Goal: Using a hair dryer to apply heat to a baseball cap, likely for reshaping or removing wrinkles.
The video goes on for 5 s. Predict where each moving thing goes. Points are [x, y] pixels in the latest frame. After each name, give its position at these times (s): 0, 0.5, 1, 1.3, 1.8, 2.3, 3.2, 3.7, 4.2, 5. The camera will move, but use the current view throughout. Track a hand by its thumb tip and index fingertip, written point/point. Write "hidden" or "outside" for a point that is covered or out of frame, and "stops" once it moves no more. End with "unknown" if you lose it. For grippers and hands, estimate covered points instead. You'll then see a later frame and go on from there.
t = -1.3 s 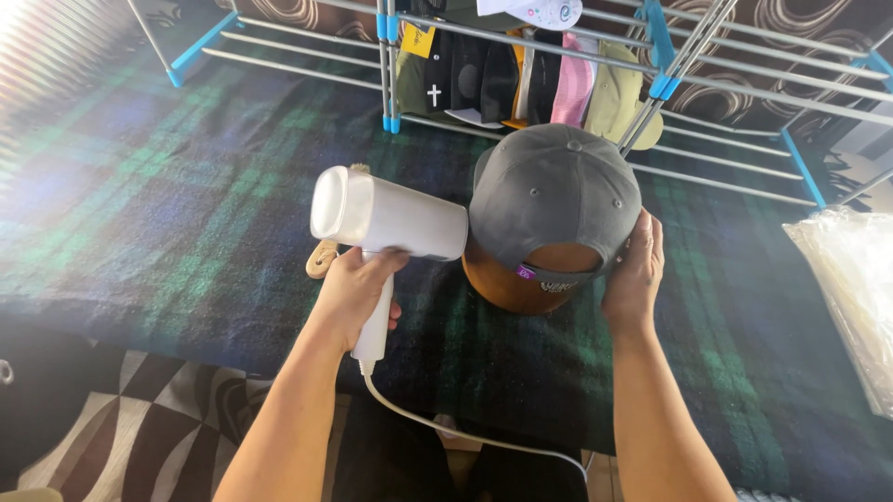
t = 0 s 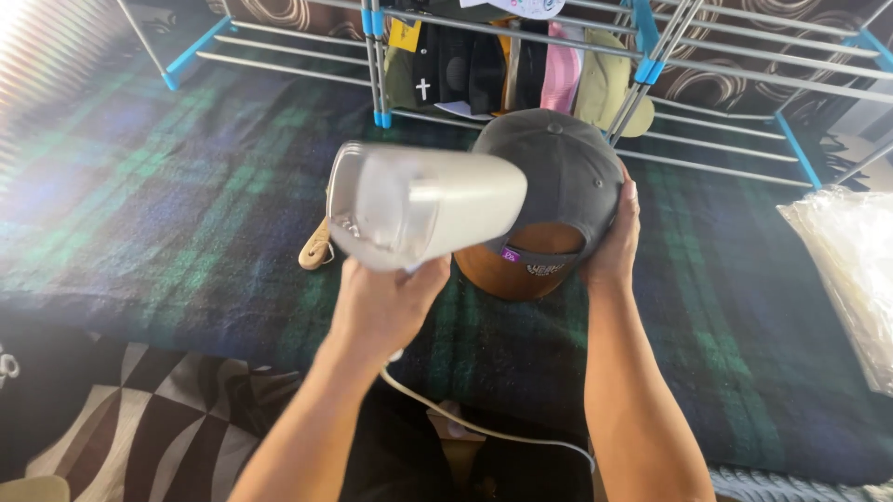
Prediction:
white handheld steamer (hair dryer style): [426, 206] [369, 240] [527, 50] [455, 54] [385, 209] [396, 169] [420, 280] [523, 65] [395, 130] [586, 87]
left hand: [448, 255]/[444, 244] [400, 275]/[385, 298] [509, 81]/[465, 58] [442, 85]/[409, 84] [394, 233]/[388, 255] [416, 209]/[409, 229] [464, 284]/[457, 293] [496, 111]/[467, 102] [393, 166]/[388, 177] [555, 108]/[511, 97]

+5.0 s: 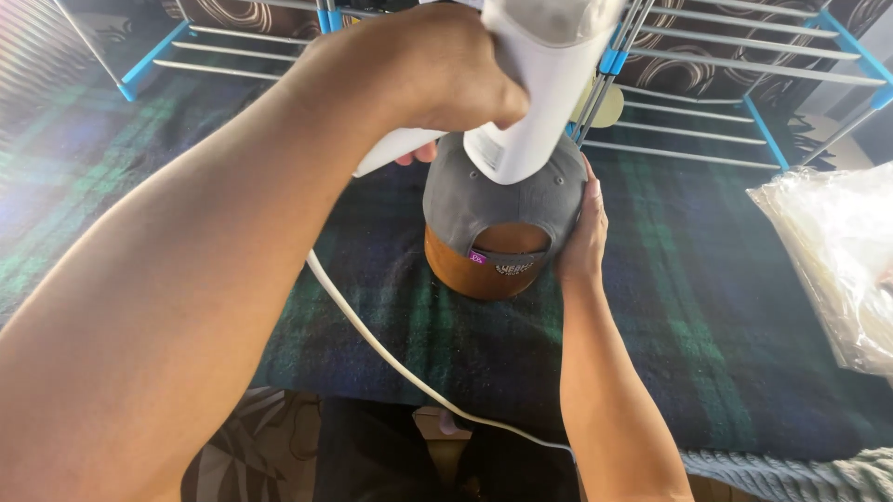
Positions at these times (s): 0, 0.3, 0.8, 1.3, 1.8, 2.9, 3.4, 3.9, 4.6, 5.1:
white handheld steamer (hair dryer style): [537, 86] [629, 204] [746, 198] [624, 60] [675, 122] [657, 289] [638, 73] [644, 182] [652, 251] [699, 213]
left hand: [506, 110]/[465, 98] [526, 256]/[510, 244] [674, 327]/[648, 235] [509, 288]/[515, 253] [487, 290]/[503, 256] [479, 294]/[500, 258] [484, 291]/[501, 259] [486, 296]/[502, 259] [482, 300]/[496, 261] [322, 221]/[293, 213]
right hand: [597, 179]/[579, 155] [629, 213]/[613, 198] [671, 281]/[639, 239] [653, 94]/[651, 103] [696, 141]/[679, 174] [657, 319]/[639, 324] [669, 89]/[679, 127] [661, 192]/[643, 222] [672, 270]/[635, 297] [694, 236]/[734, 241]

